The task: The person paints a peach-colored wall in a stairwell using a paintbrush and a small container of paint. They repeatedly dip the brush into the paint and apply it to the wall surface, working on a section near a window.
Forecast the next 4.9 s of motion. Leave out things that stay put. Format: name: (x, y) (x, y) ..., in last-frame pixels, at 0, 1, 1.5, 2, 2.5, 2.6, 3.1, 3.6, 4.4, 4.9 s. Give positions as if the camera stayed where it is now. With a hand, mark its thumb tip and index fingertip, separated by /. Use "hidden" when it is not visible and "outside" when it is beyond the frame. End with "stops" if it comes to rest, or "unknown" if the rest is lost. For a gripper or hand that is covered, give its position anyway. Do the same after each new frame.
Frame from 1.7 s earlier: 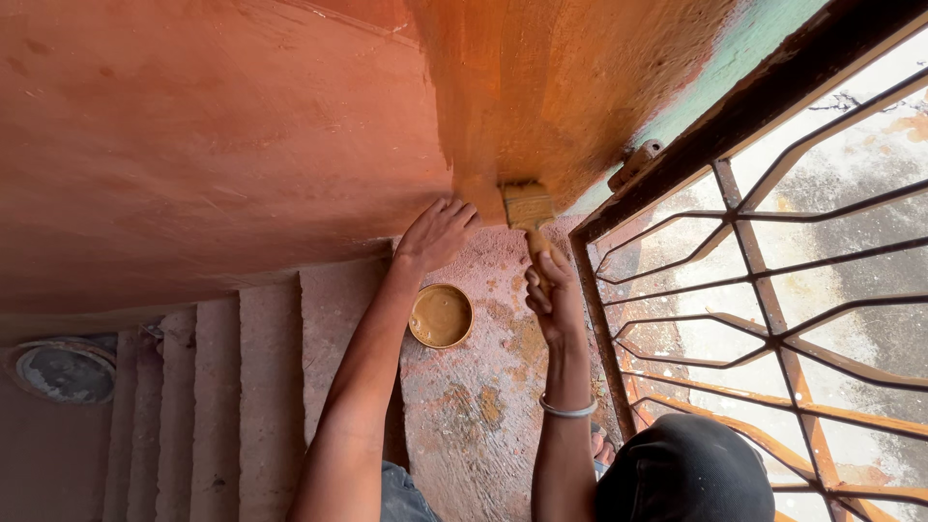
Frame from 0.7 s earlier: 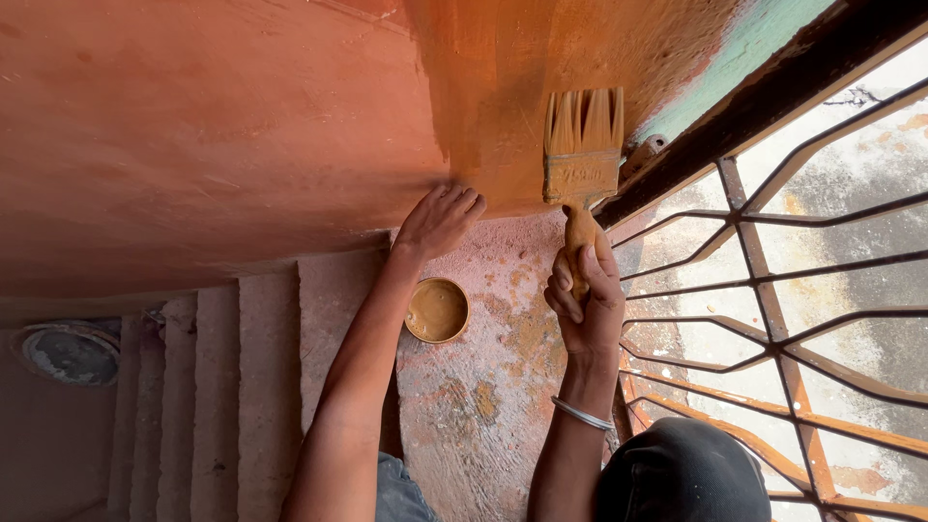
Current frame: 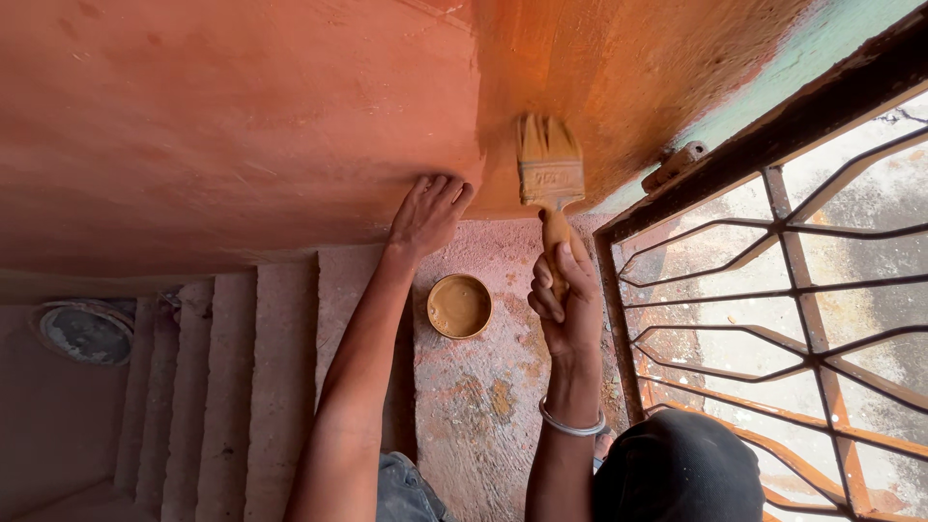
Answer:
paint-covered flat paintbrush: (552, 199) (545, 188) (499, 233) (522, 217) (557, 201) (574, 196) (529, 234) (564, 208) (614, 192) (563, 223)
left hand: (450, 205)/(464, 186) (445, 204)/(466, 181) (439, 206)/(466, 182) (447, 203)/(469, 181) (460, 199)/(474, 187) (463, 202)/(477, 189) (481, 207)/(493, 194) (487, 208)/(498, 197) (499, 201)/(512, 193) (506, 206)/(514, 199)
right hand: (564, 249)/(545, 222) (551, 239)/(537, 211) (512, 254)/(502, 250) (531, 250)/(520, 234) (564, 250)/(549, 230) (579, 249)/(563, 221) (536, 258)/(527, 248) (570, 246)/(559, 224) (616, 239)/(600, 211) (573, 249)/(561, 234)

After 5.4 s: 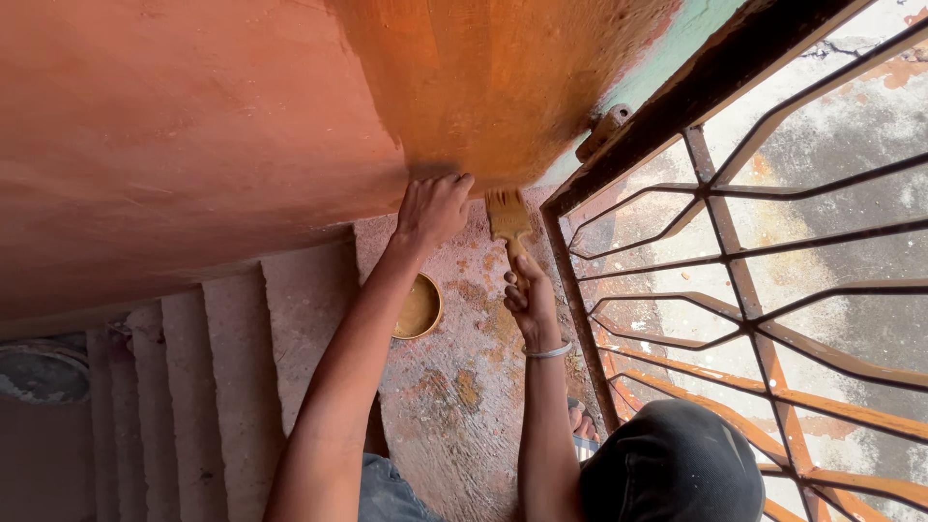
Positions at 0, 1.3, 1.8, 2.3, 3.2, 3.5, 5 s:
paint-covered flat paintbrush: (510, 232) (399, 266) (409, 304) (414, 304) (414, 306) (413, 309) (456, 277)
left hand: (453, 190)/(464, 177) (356, 236)/(361, 234) (387, 272)/(375, 270) (388, 289)/(381, 282) (386, 288)/(386, 267) (381, 286)/(387, 267) (391, 287)/(369, 280)
right hand: (522, 258)/(513, 245) (410, 253)/(423, 254) (422, 304)/(433, 295) (426, 298)/(433, 293) (424, 307)/(430, 293) (421, 311)/(432, 297) (471, 265)/(465, 259)

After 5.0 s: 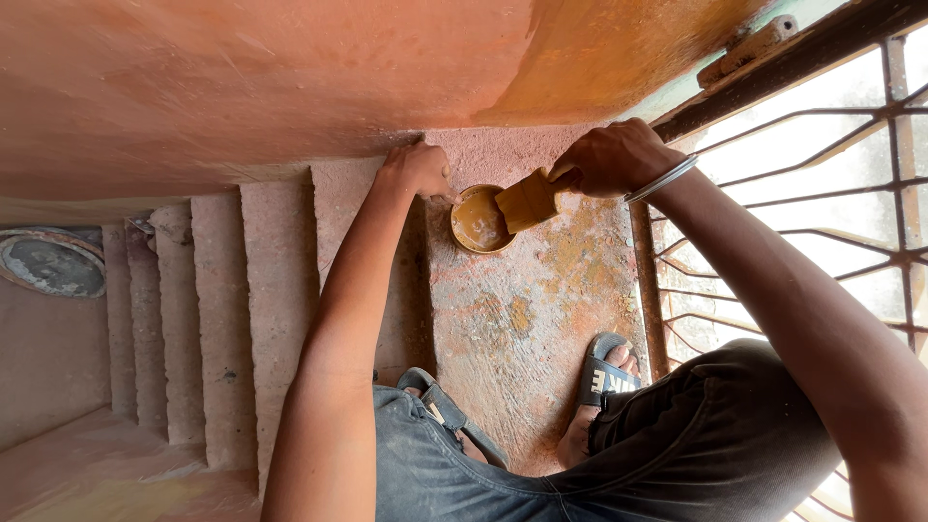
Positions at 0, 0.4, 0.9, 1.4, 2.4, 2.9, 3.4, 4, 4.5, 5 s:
paint-covered flat paintbrush: (539, 196) (502, 217) (511, 259) (511, 256) (535, 216) (527, 218) (517, 212) (552, 120) (502, 156) (549, 71)
left hand: (457, 205)/(434, 196) (456, 204)/(441, 187) (450, 198)/(445, 191) (456, 197)/(448, 192) (458, 204)/(437, 193) (456, 204)/(441, 190) (454, 203)/(443, 187) (459, 110)/(460, 111) (438, 116)/(447, 113) (449, 96)/(459, 95)
right hand: (560, 182)/(550, 177) (535, 220)/(506, 201) (545, 295)/(538, 276) (550, 284)/(539, 258) (572, 220)/(577, 211) (562, 216)/(533, 202) (576, 214)/(519, 212) (574, 171)/(570, 163) (509, 179)/(504, 186) (571, 110)/(537, 126)

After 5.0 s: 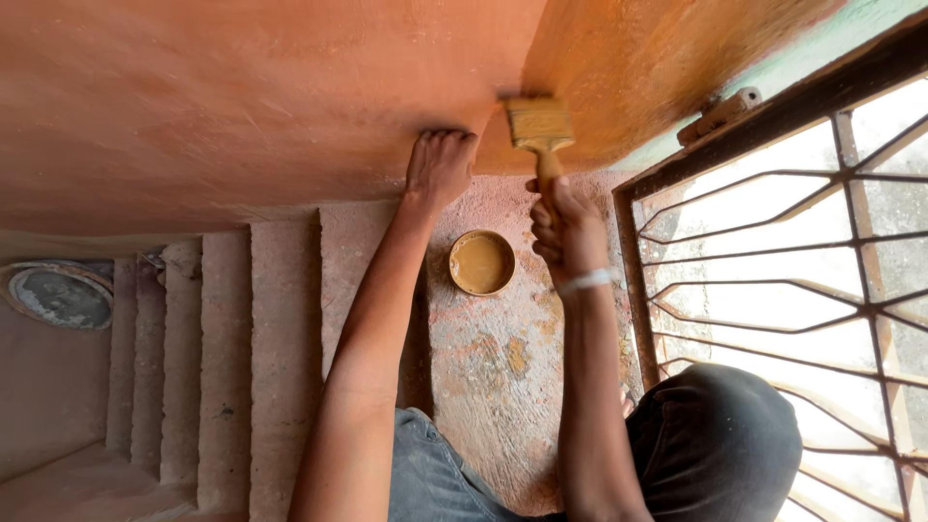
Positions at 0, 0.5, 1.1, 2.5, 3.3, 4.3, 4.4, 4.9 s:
paint-covered flat paintbrush: (542, 142) (530, 169) (554, 146) (523, 180) (535, 176) (518, 228) (519, 212) (564, 140)
left hand: (457, 153)/(466, 152) (468, 151)/(475, 147) (462, 156)/(465, 156) (477, 126)/(482, 108) (486, 112)/(494, 59) (490, 95)/(491, 36) stops
right hand: (560, 175)/(532, 186) (539, 209)/(521, 215) (569, 197)/(544, 202) (534, 218)/(521, 223) (544, 223)/(528, 228) (526, 250)/(512, 256) (529, 234)/(510, 241) (575, 198)/(545, 193)

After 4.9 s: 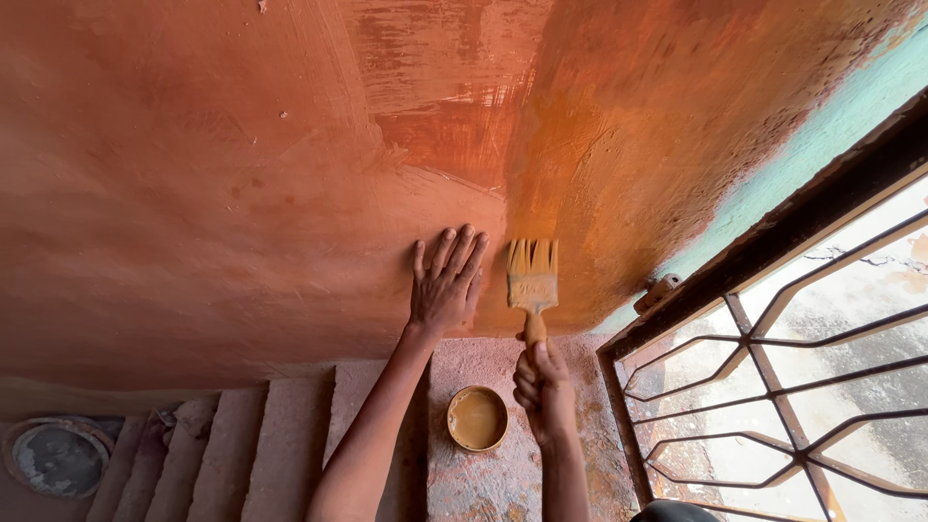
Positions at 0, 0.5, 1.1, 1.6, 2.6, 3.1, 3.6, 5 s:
paint-covered flat paintbrush: (532, 302) (509, 331) (505, 349) (545, 288) (565, 271) (511, 333) (545, 293) (553, 274)
right hand: (541, 343)/(520, 338) (522, 359)/(503, 363) (515, 376)/(500, 378) (560, 341)/(535, 337) (572, 328)/(549, 318) (519, 357)/(504, 358) (548, 336)/(529, 329) (564, 331)/(543, 321)

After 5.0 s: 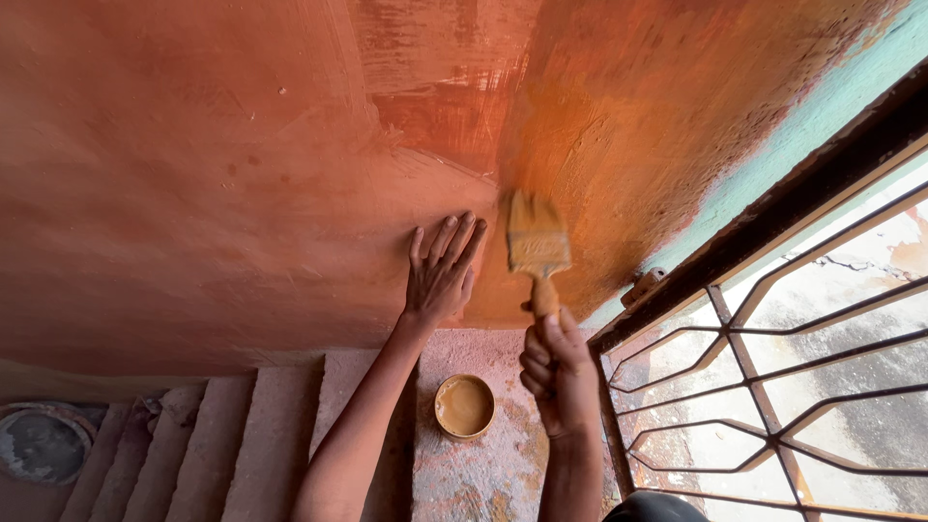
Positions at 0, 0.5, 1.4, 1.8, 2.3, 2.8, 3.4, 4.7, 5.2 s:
paint-covered flat paintbrush: (539, 264) (500, 342) (486, 341) (546, 272) (498, 332) (531, 287) (552, 275) (507, 323) (505, 310)
left hand: (465, 257)/(480, 223) (463, 255)/(479, 220) (459, 267)/(476, 229) (462, 270)/(475, 236) (462, 273)/(471, 239) (459, 277)/(472, 240) (454, 274)/(473, 239) stops
right hand: (550, 320)/(530, 311) (506, 363)/(491, 365) (494, 363)/(483, 363) (553, 325)/(533, 315) (504, 358)/(492, 358) (533, 329)/(515, 319) (556, 330)/(540, 319) (517, 353)/(500, 353) (517, 339)/(498, 338)

